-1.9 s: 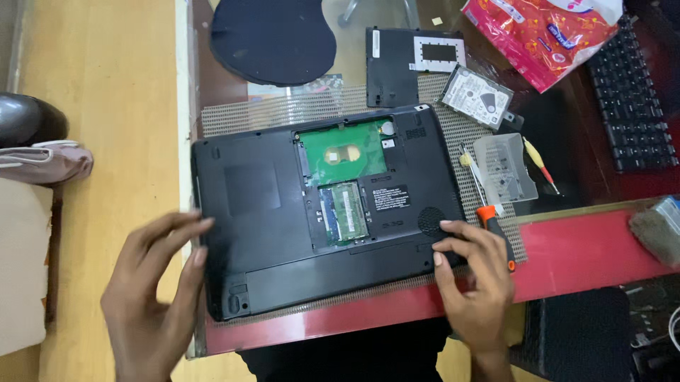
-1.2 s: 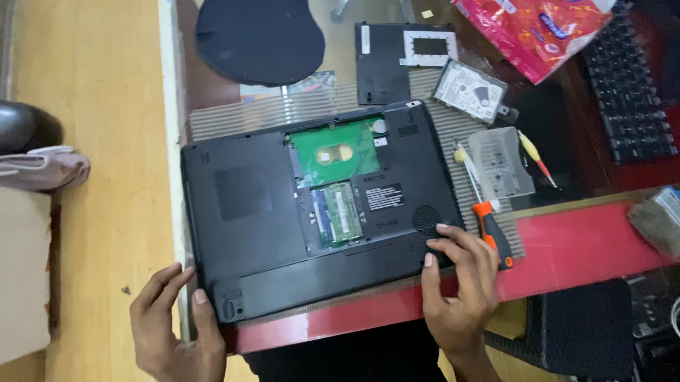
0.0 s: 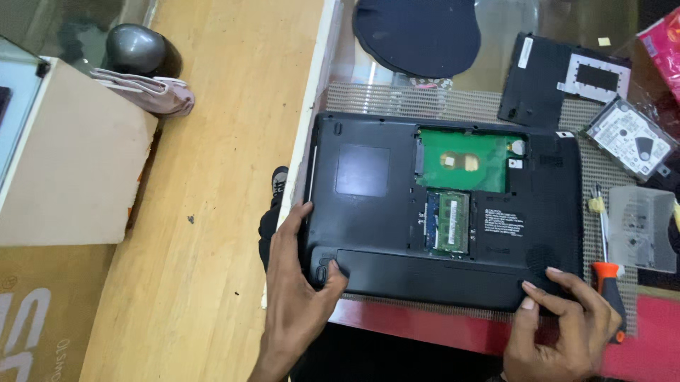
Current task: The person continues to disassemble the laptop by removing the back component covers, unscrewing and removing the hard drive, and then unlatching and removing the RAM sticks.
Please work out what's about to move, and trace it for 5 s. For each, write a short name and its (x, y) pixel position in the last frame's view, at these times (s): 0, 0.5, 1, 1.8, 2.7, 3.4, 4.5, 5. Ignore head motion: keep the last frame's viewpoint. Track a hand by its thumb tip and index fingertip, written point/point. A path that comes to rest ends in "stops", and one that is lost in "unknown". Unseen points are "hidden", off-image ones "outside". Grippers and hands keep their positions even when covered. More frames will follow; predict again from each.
left hand: (333, 274)/(309, 207) (328, 268)/(318, 211) (325, 268)/(316, 214) (326, 267)/(316, 219) (329, 269)/(318, 218) (327, 267)/(322, 232) (326, 269)/(322, 235) (328, 264)/(326, 229)
right hand: (535, 300)/(528, 291) (398, 306)/(423, 261) (411, 305)/(419, 273) (385, 304)/(400, 269) (393, 274)/(394, 255) (392, 279)/(390, 259) (403, 272)/(390, 251) (395, 274)/(388, 255)

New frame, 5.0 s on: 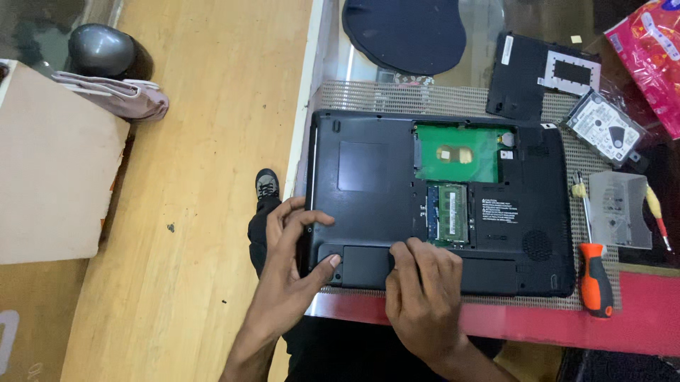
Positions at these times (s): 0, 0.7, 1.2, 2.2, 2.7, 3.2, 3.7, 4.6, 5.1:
left hand: (336, 261)/(333, 227) (338, 267)/(334, 227) (334, 267)/(333, 235) (301, 271)/(291, 249) (314, 268)/(306, 246) (311, 268)/(305, 241) (315, 268)/(312, 244) (332, 258)/(342, 225) (328, 246)/(340, 263)
right hand: (403, 267)/(395, 249) (404, 267)/(393, 245) (422, 296)/(405, 274) (549, 285)/(540, 267) (537, 276)/(554, 275) (529, 274)/(562, 291) (548, 269)/(562, 290) (369, 289)/(376, 259) (363, 290)/(374, 259)

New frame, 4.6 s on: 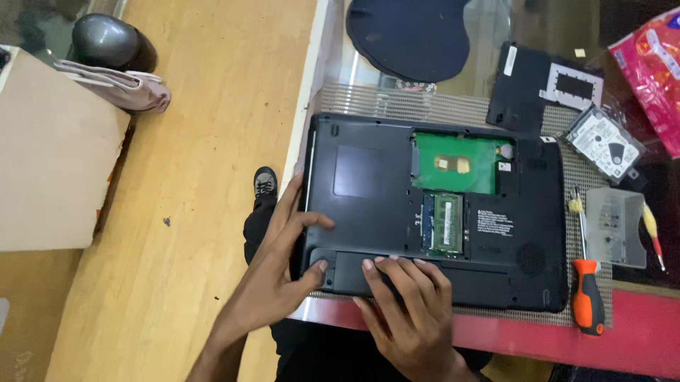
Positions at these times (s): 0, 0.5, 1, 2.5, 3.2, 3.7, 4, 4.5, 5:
left hand: (323, 267)/(335, 235) (319, 256)/(330, 274) (316, 263)/(345, 233) (341, 275)/(341, 183) (326, 270)/(334, 193) (330, 271)/(340, 207) (331, 269)/(337, 205) (326, 267)/(335, 207) (326, 266)/(331, 204)
right hand: (359, 301)/(368, 271) (352, 301)/(366, 270) (347, 303)/(349, 260) (362, 301)/(383, 264) (381, 298)/(384, 276) (386, 279)/(389, 266) (386, 262)/(384, 250) (388, 269)/(381, 259) (392, 259)/(380, 258)

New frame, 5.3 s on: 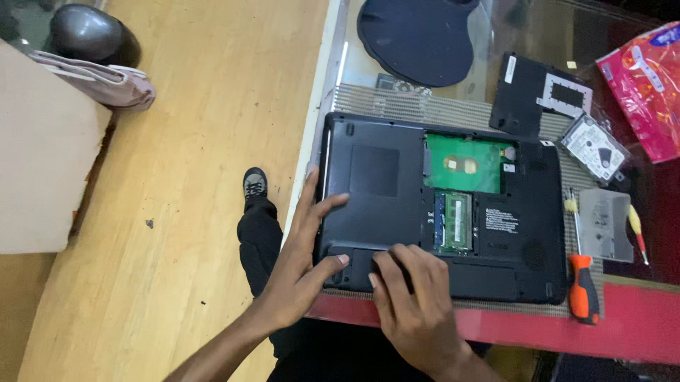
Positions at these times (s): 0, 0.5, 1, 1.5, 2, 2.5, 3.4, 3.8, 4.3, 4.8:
small yellow and red screwdriver: (637, 231) (637, 231) (637, 231) (637, 231) (637, 231) (637, 231) (637, 231) (649, 224) outside (384, 320)
left hand: (348, 259)/(348, 200) (356, 257)/(358, 208) (355, 259)/(356, 200) (363, 266)/(365, 197) (363, 267)/(359, 206) (369, 272)/(357, 205) (347, 258)/(348, 211) (333, 245)/(333, 209) (325, 245)/(331, 214) (383, 332)/(384, 306)
right hand: (375, 281)/(379, 261) (375, 272)/(378, 250) (370, 279)/(377, 251) (357, 295)/(374, 259) (389, 298)/(367, 264) (356, 302)/(365, 268) outside (648, 231)/(649, 235) (649, 287)/outside (390, 328)/(401, 328)

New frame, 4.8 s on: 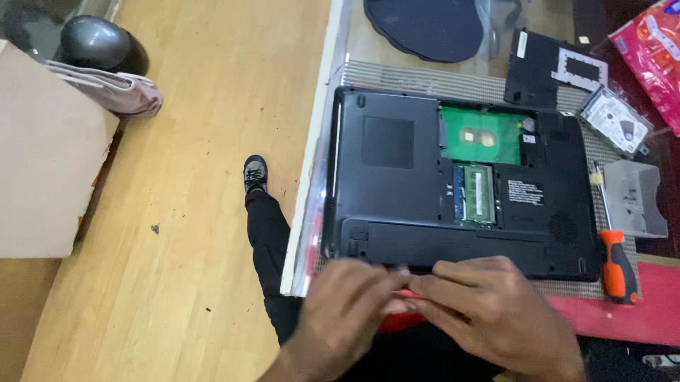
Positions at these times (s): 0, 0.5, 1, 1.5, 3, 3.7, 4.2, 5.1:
small yellow and red screwdriver: (404, 294) (430, 237) (384, 214) (383, 227) (382, 232) stops
left hand: (404, 305)/(404, 276) (384, 275)/(350, 229) (386, 272)/(350, 208) (351, 270)/(334, 207) (347, 233)/(368, 167) (349, 233)/(377, 169) (362, 232)/(378, 173) (360, 235)/(379, 173)
right hand: (411, 303)/(422, 303) (417, 246)/(408, 248) (374, 228)/(372, 238) (378, 242)/(363, 249) (400, 237)/(383, 230) (394, 238)/(389, 234) stops

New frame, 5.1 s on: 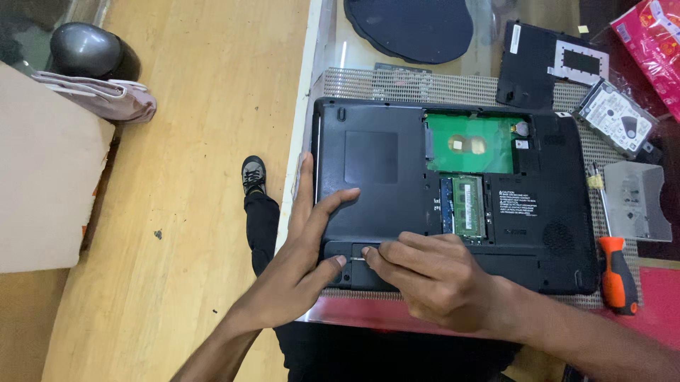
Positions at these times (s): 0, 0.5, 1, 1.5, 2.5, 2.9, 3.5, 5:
small yellow and red screwdriver: (363, 259) (364, 258) (397, 242) (392, 243) (382, 246) (455, 233) (542, 259) (484, 285)
long black laptop battery: (374, 276) (374, 276) (374, 276) (374, 276) (417, 274) (441, 269) (441, 269) (452, 285)
left hand: (343, 262)/(359, 198) (340, 266)/(363, 202) (342, 264)/(357, 207) (341, 266)/(354, 211) (339, 265)/(357, 235) (344, 266)/(359, 249) (408, 309)/(410, 263) (448, 283)/(453, 259)
right hand: (381, 264)/(372, 256) (382, 264)/(373, 263) (411, 241)/(401, 244) (430, 241)/(394, 244) (397, 227)/(388, 249) (478, 233)/(461, 236) (576, 264)/(548, 260) (474, 300)/(488, 273)

